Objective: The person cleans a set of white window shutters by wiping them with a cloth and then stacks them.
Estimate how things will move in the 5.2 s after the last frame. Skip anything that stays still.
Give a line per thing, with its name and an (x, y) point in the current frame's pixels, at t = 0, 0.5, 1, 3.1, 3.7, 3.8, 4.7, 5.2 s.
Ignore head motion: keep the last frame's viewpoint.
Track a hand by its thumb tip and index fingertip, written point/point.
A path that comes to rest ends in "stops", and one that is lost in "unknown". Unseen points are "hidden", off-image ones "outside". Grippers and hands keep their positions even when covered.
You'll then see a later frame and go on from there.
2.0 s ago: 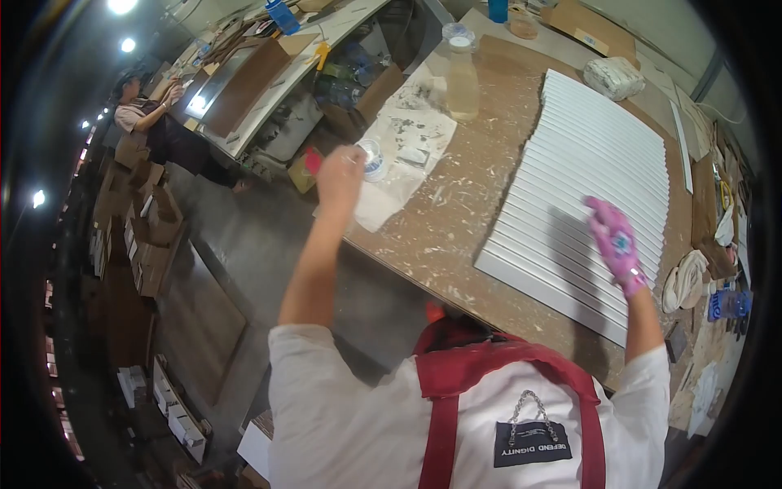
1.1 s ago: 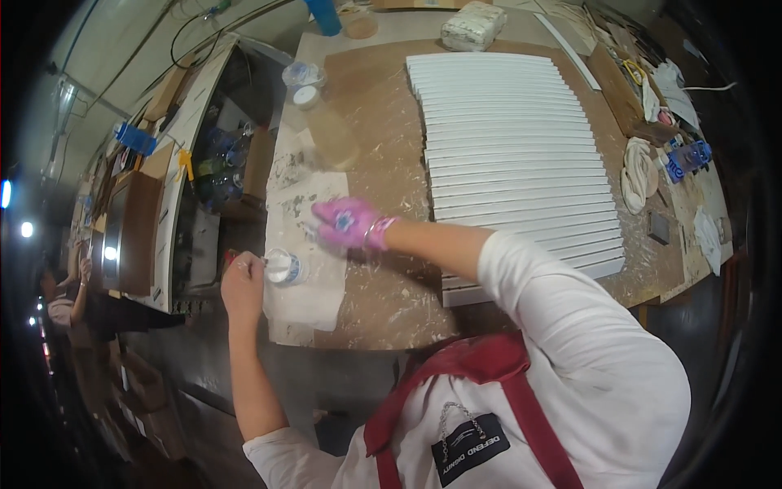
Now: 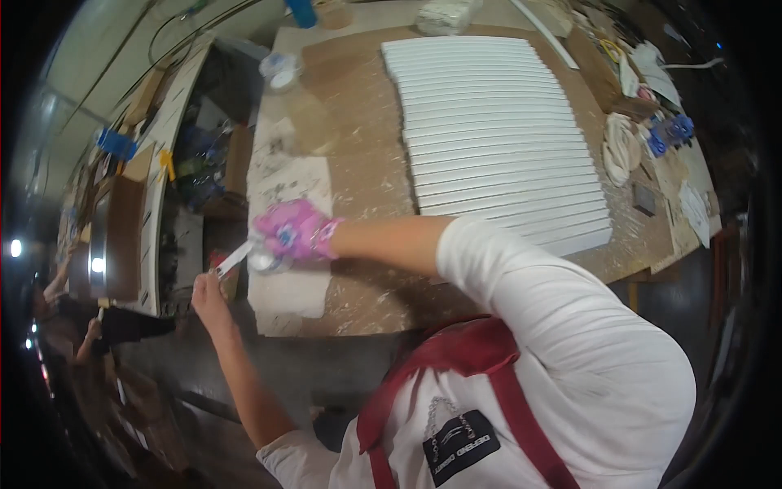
small grey sponge pad coated with white paste: (259, 238) (269, 247) (278, 233) (265, 242) (251, 219) (248, 218) (255, 223) (236, 225)
narrow metal spatula with white paste: (232, 259) (260, 260) (264, 258) (262, 260) (253, 266) (257, 265) (258, 258) (243, 259)
left hand: (211, 271)/(217, 282) (253, 273)/(257, 283) (261, 273)/(264, 281) (260, 278)/(267, 286) (243, 281)/(252, 290) (252, 279)/(258, 288) (244, 270)/(249, 281) (229, 269)/(235, 278)
right hand: (271, 244)/(269, 230) (279, 228)/(267, 239) (290, 218)/(283, 229) (275, 229)/(271, 236) (261, 219)/(257, 205) (259, 219)/(256, 205) (264, 220)/(265, 210) (248, 223)/(245, 207)

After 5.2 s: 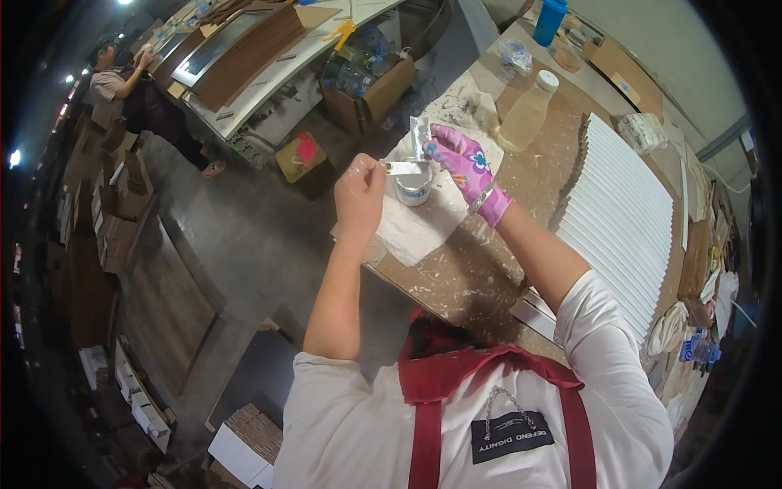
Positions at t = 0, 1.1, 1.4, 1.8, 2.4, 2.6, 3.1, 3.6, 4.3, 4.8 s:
small grey sponge pad coated with white paste: (420, 138) (428, 144) (432, 145) (435, 151) (421, 180) (419, 180) (407, 165) (440, 145) (401, 152) (416, 145)
narrow metal spatula with white paste: (401, 167) (404, 171) (406, 174) (397, 173) (398, 189) (391, 182) (398, 184) (404, 182) (394, 166) (395, 170)
left hand: (380, 164)/(376, 176) (399, 171)/(392, 175) (399, 176)/(392, 181) (384, 175)/(380, 180) (378, 194)/(381, 206) (376, 189)/(381, 202) (386, 189)/(383, 197) (392, 187)/(388, 189) (393, 174)/(388, 175) (385, 173)/(381, 177)
right hand: (428, 146)/(426, 130) (434, 151)/(431, 142) (438, 149)/(434, 146) (444, 157)/(440, 151) (440, 177)/(426, 177) (438, 182)/(423, 184) (417, 177)/(419, 155) (460, 148)/(441, 145) (413, 163)/(411, 146) (429, 151)/(421, 145)

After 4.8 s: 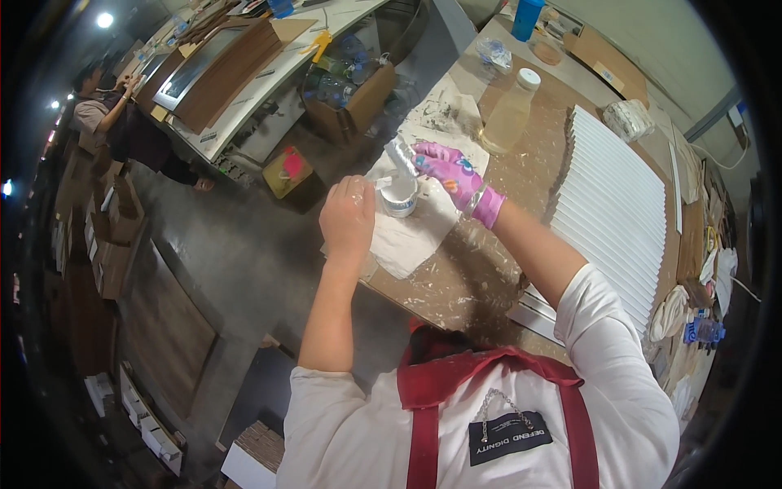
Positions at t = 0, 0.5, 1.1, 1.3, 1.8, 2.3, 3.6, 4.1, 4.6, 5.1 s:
small grey sponge pad coated with white paste: (402, 155) (415, 157) (421, 153) (412, 165) (549, 219) (632, 268) (582, 281) (627, 306) (636, 305) (606, 300)
left hand: (373, 187)/(368, 191) (381, 184)/(378, 186) (373, 187)/(371, 191) (382, 185)/(378, 186) (397, 199)/(393, 180) (486, 316)/(493, 274) (496, 314)/(497, 283) (491, 311)/(494, 282) (493, 313)/(502, 284) (499, 314)/(503, 285)
right hand: (415, 161)/(407, 154) (422, 166)/(414, 157) (435, 154)/(422, 154) (424, 168)/(417, 158) (560, 231)/(554, 216) (623, 273)/(627, 272) (585, 294)/(585, 298) (621, 314)/(621, 318) (629, 315)/(632, 314) (609, 312)/(605, 316)

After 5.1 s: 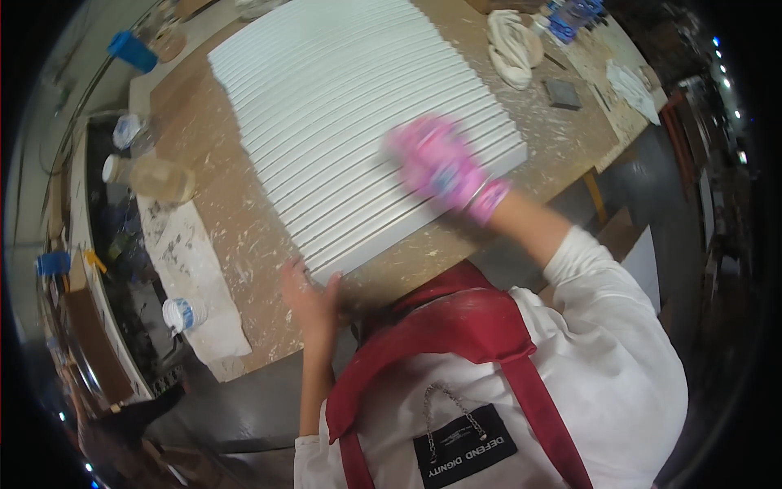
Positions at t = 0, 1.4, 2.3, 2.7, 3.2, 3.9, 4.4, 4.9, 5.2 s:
small grey sponge pad coated with white paste: (390, 148) (456, 162) (386, 170) (312, 270) (294, 193) (261, 204) (243, 188) (393, 74) (363, 66)
left hand: (335, 276)/(304, 262) (321, 281)/(290, 265) (337, 272)/(306, 263) (341, 271)/(312, 262) (346, 270)/(314, 265) (346, 276)/(316, 272) (344, 280)/(312, 274) (336, 287)/(305, 277) (243, 233)/(236, 222)
right hand: (408, 153)/(414, 157) (475, 162)/(476, 165) (390, 190)/(373, 174) (337, 261)/(318, 248) (317, 202)/(309, 190) (277, 194)/(265, 185) (267, 187)/(260, 174) (417, 68)/(418, 54) (378, 77)/(375, 63)

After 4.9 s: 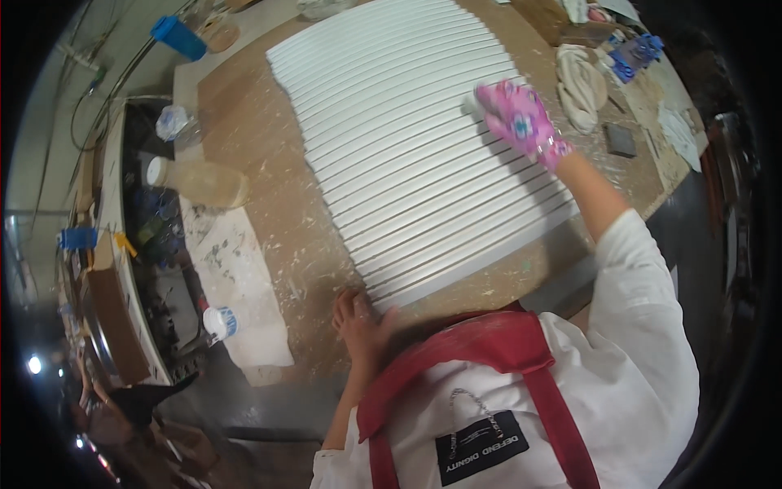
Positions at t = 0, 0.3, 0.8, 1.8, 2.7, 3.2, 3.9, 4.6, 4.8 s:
small grey sponge pad coated with white paste: (474, 104) (450, 94) (309, 142) (485, 89) (311, 107) (507, 41) (296, 116) (335, 79) (493, 22)
left hand: (391, 310)/(361, 296) (302, 246)/(295, 233) (294, 170)/(287, 155) (281, 173)/(276, 158) (293, 141)/(280, 132) (284, 143)/(276, 131) stops
right hand: (499, 103)/(501, 88) (464, 109)/(462, 93) (324, 146)/(320, 140) (508, 96)/(512, 82) (323, 114)/(322, 110) (502, 42)/(508, 48) (318, 108)/(314, 100) (345, 77)/(351, 76) (491, 31)/(491, 28)

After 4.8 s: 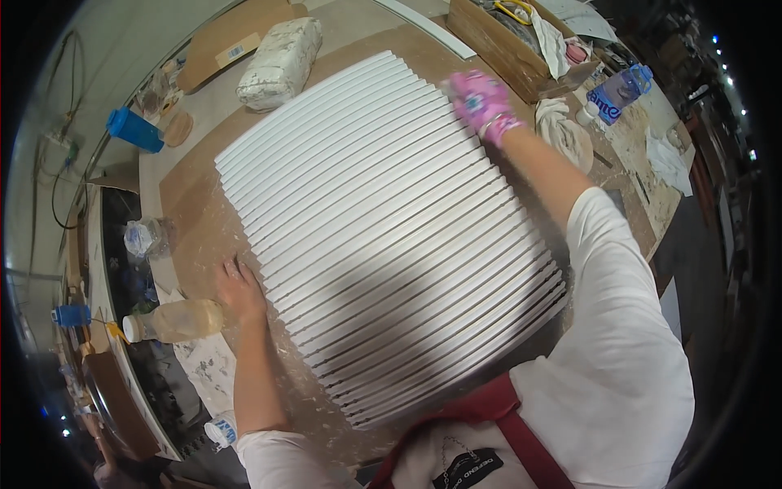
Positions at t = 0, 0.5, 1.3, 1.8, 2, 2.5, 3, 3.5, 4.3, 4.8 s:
small grey sponge pad coated with white paste: (447, 89) (363, 119) (234, 178) (461, 64) (399, 103) (226, 174) (218, 166) (214, 167) (324, 81) (417, 51)
right hand: (447, 102)/(447, 97) (374, 133)/(369, 123) (239, 189)/(240, 184) (438, 64)/(447, 67) (414, 101)/(414, 88) (236, 176)/(238, 175) (221, 162)/(229, 159) (228, 157)/(226, 155) (321, 79)/(331, 84) (410, 47)/(413, 51)

